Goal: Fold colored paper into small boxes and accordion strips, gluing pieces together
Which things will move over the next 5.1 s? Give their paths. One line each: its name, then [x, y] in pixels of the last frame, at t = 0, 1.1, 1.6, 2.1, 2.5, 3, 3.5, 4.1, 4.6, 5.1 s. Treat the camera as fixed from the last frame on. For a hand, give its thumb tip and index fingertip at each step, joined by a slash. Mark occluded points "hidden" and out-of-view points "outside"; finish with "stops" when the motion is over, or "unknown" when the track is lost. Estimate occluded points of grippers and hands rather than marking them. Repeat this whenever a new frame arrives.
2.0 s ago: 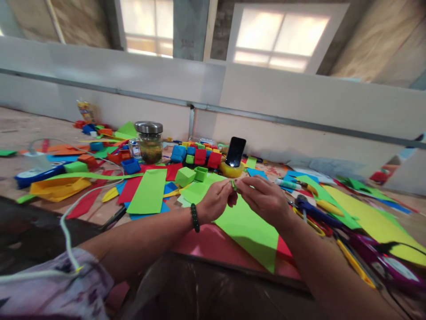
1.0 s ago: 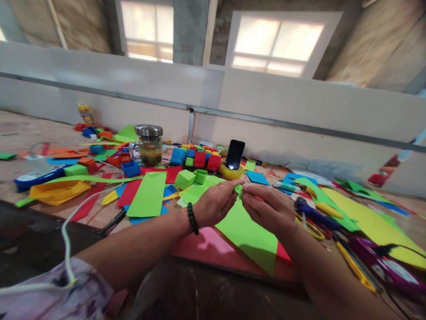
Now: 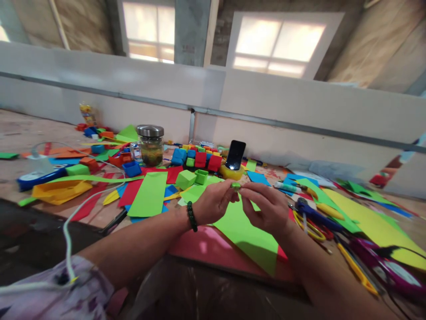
small folded green paper piece: [236, 186] [242, 190] [243, 191] [244, 193] [243, 193] [241, 193] [244, 194] [248, 198] [241, 187] [238, 188]
left hand: [236, 190]/[241, 194] [239, 187]/[251, 193] [239, 187]/[251, 193] [240, 189]/[245, 198] [240, 188]/[243, 203] [245, 193]/[244, 199] [247, 197]/[245, 204] [248, 199]/[243, 208] [243, 191]/[243, 190] [239, 184]/[239, 191]
right hand: [244, 197]/[238, 191] [238, 193]/[237, 188] [239, 194]/[238, 191] [239, 195]/[238, 191] [240, 198]/[236, 191] [236, 197]/[233, 192] [242, 201]/[238, 192] [244, 205]/[239, 195] [240, 190]/[236, 191] [233, 192]/[228, 182]

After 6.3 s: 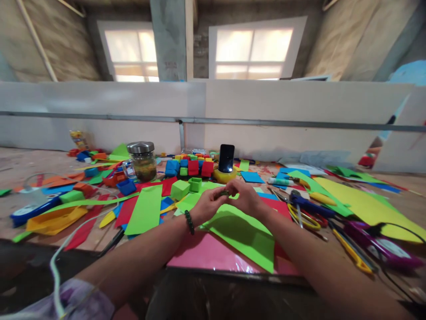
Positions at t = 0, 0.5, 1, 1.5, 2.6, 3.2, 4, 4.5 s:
wide lime green paper strip: [146, 209] [146, 209] [146, 209] hidden [145, 217] [177, 279] [214, 237] [204, 259]
left hand: [231, 197]/[234, 190] [226, 188]/[229, 186] [214, 180]/[215, 184] [182, 183]/[174, 186] [128, 229]/[130, 227] [166, 244]/[161, 213] [191, 233]/[184, 219] [182, 259]/[193, 249]
right hand: [220, 198]/[227, 193] [221, 199]/[220, 190] [231, 186]/[232, 178] [234, 182]/[234, 177] [238, 179]/[237, 178] [251, 221]/[241, 193] unknown

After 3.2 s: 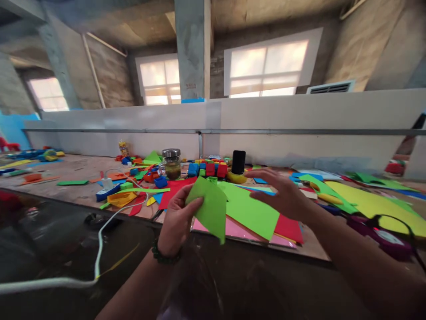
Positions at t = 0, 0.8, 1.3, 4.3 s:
wide lime green paper strip: [210, 206] [225, 202] [219, 206] [176, 179]
red paper sheet: [174, 193] [174, 193] [174, 193] [125, 162]
left hand: [202, 196]/[197, 184] [213, 202]/[208, 195] [208, 214]/[216, 202] [119, 178]/[118, 171]
right hand: [250, 190]/[245, 175] outside [305, 233]/[309, 230] [183, 189]/[177, 185]

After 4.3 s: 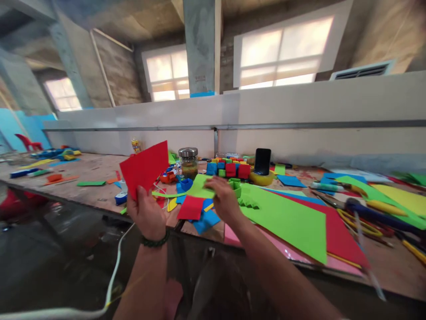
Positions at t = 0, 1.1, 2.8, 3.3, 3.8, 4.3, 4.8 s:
wide lime green paper strip: [201, 187] [195, 208] stops
red paper sheet: [145, 169] [288, 283] [261, 269] [265, 254] [302, 240] [296, 224] [288, 221]
right hand: [209, 198]/[202, 193] [315, 289]/[308, 288] unknown

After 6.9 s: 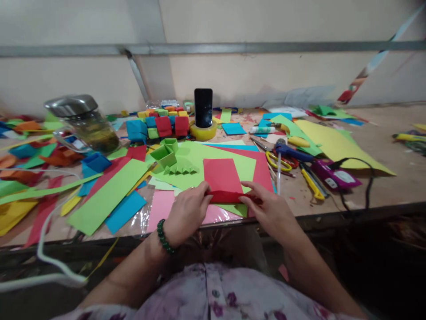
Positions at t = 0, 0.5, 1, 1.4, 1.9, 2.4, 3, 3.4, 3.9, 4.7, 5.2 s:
red paper sheet: [222, 180] [221, 180] [226, 178] [221, 180] [222, 189] [221, 188] [220, 188] [220, 188] [220, 188] [228, 185] [247, 188]
left hand: [210, 195]/[209, 197] [208, 196]/[212, 183] [210, 196]/[210, 199] [212, 197]/[209, 197] [208, 198]/[207, 195] [208, 200]/[211, 186] [208, 197]/[213, 194] [209, 200]/[212, 201] [226, 224]/[224, 199] [218, 201]/[199, 166] [208, 192]/[211, 206]
right hand: [243, 196]/[239, 183] [239, 194]/[236, 178] [241, 201]/[242, 202] [241, 191]/[244, 194] [240, 197]/[236, 181] [239, 196]/[235, 186] [239, 193]/[235, 193] [238, 193]/[233, 195] [238, 195]/[232, 195] [249, 188]/[245, 174] [254, 198]/[250, 195]

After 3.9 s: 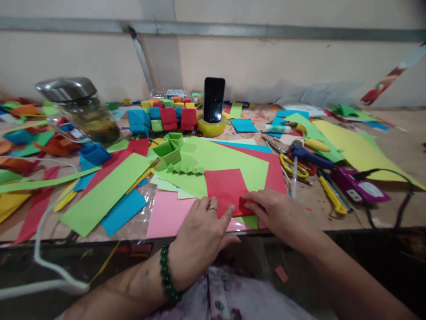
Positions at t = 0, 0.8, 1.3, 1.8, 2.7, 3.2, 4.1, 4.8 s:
red paper sheet: [228, 192] [240, 193] [264, 199] [252, 220] [253, 225] [253, 225] [250, 227] [250, 227]
left hand: [234, 234]/[232, 204] [228, 210]/[208, 167] [218, 201]/[219, 214] [249, 221]/[254, 207] [244, 207]/[247, 212] [242, 206]/[245, 209] [245, 208]/[244, 214] [244, 207]/[244, 216]
right hand: [248, 201]/[241, 201] [265, 198]/[260, 180] [273, 212]/[267, 208] [265, 222]/[261, 220] [264, 216]/[261, 211] [264, 217]/[261, 210] [260, 218]/[258, 212] [260, 216]/[258, 213]

